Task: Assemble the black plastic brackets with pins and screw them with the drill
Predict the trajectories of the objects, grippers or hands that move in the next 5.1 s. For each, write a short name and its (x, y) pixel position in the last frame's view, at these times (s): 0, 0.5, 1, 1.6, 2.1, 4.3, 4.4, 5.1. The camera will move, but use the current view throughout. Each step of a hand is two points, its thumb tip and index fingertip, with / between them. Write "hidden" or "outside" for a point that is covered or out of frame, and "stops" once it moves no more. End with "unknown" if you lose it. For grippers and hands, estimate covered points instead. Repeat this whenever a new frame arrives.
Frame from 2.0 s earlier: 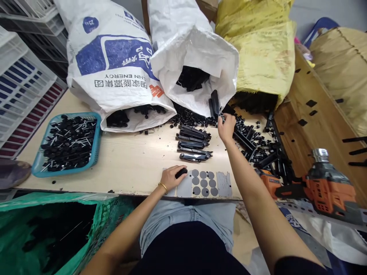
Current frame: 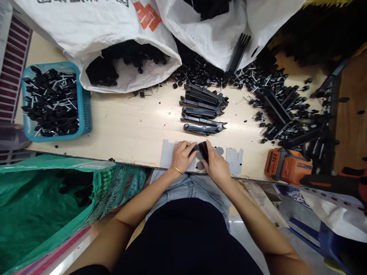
short black plastic link: (193, 150) (194, 148) (194, 147) (193, 148) (195, 147) (187, 146) (186, 144) (204, 191)
black forked plastic arm: hidden hidden hidden hidden hidden hidden (312, 47) (233, 136)
left hand: (196, 149)/(196, 143) (196, 147)/(196, 141) (196, 148)/(196, 142) (198, 148)/(197, 140) (199, 146)/(198, 142) (189, 144)/(193, 134) (187, 143)/(190, 132) (202, 161)/(202, 150)
right hand: (206, 158)/(208, 144) (202, 157)/(202, 141) (202, 158)/(201, 142) (202, 156)/(201, 140) (203, 156)/(201, 139) (306, 54)/(313, 58) (300, 67)/(309, 70) (221, 141)/(218, 144)

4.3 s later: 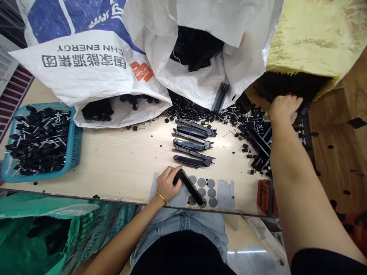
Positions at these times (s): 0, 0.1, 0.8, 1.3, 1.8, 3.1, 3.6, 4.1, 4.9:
short black plastic link: (176, 179) (175, 176) (193, 234) (192, 244) (190, 256) (161, 179) (163, 177) (170, 184) (173, 186)
black plastic channel piece: (191, 187) (190, 184) (189, 191) (194, 210) (194, 210) (182, 178) (183, 177) (186, 176) (187, 174)
black forked plastic arm: hidden (276, 94) (216, 170) (219, 180) (216, 184) (215, 177) (216, 179) stops
left hand: (178, 176)/(182, 165) (176, 176)/(179, 164) (191, 198)/(191, 186) (193, 219)/(193, 196) (188, 220)/(194, 206) (191, 186)/(190, 174) (191, 184)/(190, 175) (195, 185)/(196, 175) (180, 112)/(187, 106)
right hand: (274, 97)/(279, 102) (270, 107)/(277, 112) (207, 182)/(205, 183) (203, 192)/(200, 200) (204, 196)/(201, 205) (195, 186)/(194, 174) (195, 185)/(196, 175) (227, 150)/(224, 149) (234, 140)/(235, 137)

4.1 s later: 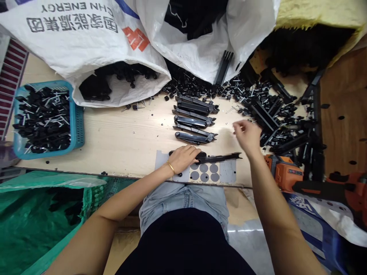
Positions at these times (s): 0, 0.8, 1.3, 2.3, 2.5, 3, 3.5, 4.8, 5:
black-headed metal pin: hidden (240, 116) (243, 120) (210, 156) (201, 155) (203, 153) (203, 154) (206, 151) (206, 152)
black-headed metal pin: hidden hidden hidden (154, 135) (163, 146) (170, 149) (165, 151) hidden hidden
bunch of black-headed pins: hidden (188, 86) (156, 99) (141, 118) stops
left hand: (198, 162)/(200, 153) (181, 89)/(189, 82) (165, 94)/(168, 87) (158, 135)/(156, 132) (165, 146)/(163, 144) (175, 152)/(171, 147) (170, 153)/(167, 149) (180, 167)/(167, 146) (179, 166)/(169, 146)
right hand: (231, 127)/(228, 127) (238, 118)/(240, 115) (242, 120)/(243, 117) (215, 157)/(210, 153) (208, 158)/(202, 156) (204, 156)/(201, 150) (204, 157)/(201, 150) (185, 157)/(170, 151) (185, 157)/(170, 151)

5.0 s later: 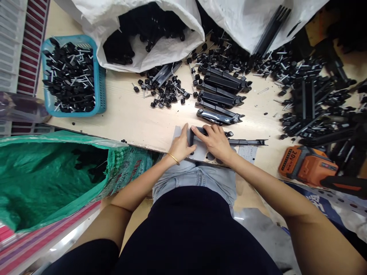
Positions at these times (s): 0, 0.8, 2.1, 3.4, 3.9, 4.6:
short black plastic link: (190, 137) (214, 174) (213, 184) (194, 183) (197, 135) hidden
black plastic channel piece: (204, 132) (218, 154) (208, 166) (202, 178) (213, 142) (213, 125)
black forked plastic arm: (242, 142) (262, 145) (246, 139) (220, 179) (226, 145) (219, 120)
black plastic channel piece: (271, 31) (271, 31) (271, 31) (271, 31) (271, 31) (284, 34)
left hand: (198, 145)/(189, 123) (214, 154)/(214, 151) (223, 152)/(226, 150) (226, 202)/(225, 168) (226, 155)/(235, 144) (232, 137)/(241, 116)
right hand: (206, 136)/(192, 128) (255, 140)/(237, 143) (235, 138)/(225, 149) (232, 195)/(221, 193) (259, 128)/(261, 123) (278, 56)/(274, 56)

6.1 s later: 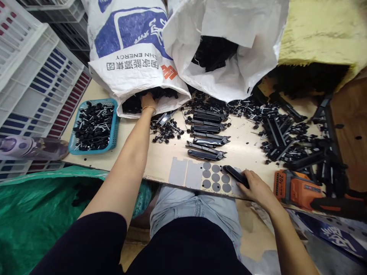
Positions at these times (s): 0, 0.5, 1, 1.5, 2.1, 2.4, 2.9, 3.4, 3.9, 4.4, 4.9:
black plastic channel piece: (236, 176) (214, 176) (212, 176) (207, 176) (206, 174) (208, 176) (207, 174) (209, 174) (206, 186) (207, 184) (208, 171)
short black plastic link: hidden (190, 172) (196, 175) (198, 174) (200, 171) (198, 173) (201, 174) (201, 173) (191, 175) (192, 168) (197, 192)
black forked plastic arm: hidden hidden hidden hidden hidden hidden hidden (282, 108) (282, 104) (274, 132) (252, 169)
left hand: (160, 95)/(155, 96) (184, 175)/(185, 170) (196, 177)/(195, 173) (200, 173)/(202, 166) (202, 171)/(205, 165) (203, 172)/(204, 167) (206, 169)/(206, 164) (206, 170)/(208, 165) (197, 172)/(202, 166) (197, 173)/(206, 165) (206, 175)/(203, 171)
right hand: (239, 181)/(240, 177) (216, 182)/(215, 175) (210, 180)/(210, 172) (205, 179)/(206, 171) (206, 179)/(206, 171) (206, 179)/(207, 168) (207, 179)/(206, 167) (208, 180)/(207, 167) (283, 115)/(284, 111) (278, 142)/(279, 135) (261, 168)/(260, 168)

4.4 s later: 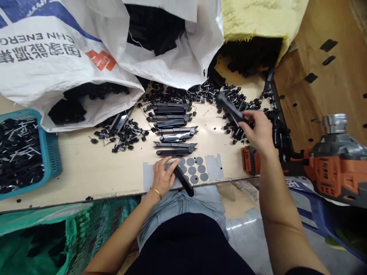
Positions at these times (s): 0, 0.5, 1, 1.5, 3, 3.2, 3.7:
black plastic channel piece: (183, 180) (181, 166) (187, 172) (186, 177) (172, 166) (173, 165) (170, 166)
short black plastic link: (167, 167) (176, 190) (192, 199) (196, 204) (155, 168) (157, 166) (159, 176)
black forked plastic arm: (234, 112) (222, 152) (214, 155) hidden (202, 169) stops
left hand: (172, 171)/(179, 161) (180, 172)/(177, 168) (191, 179)/(189, 171) (190, 184)/(188, 172) (174, 164)/(179, 162) (177, 166)/(181, 161) (143, 130)/(144, 128)
right hand: (239, 121)/(239, 114) (229, 149)/(229, 149) (204, 158)/(208, 151) unknown

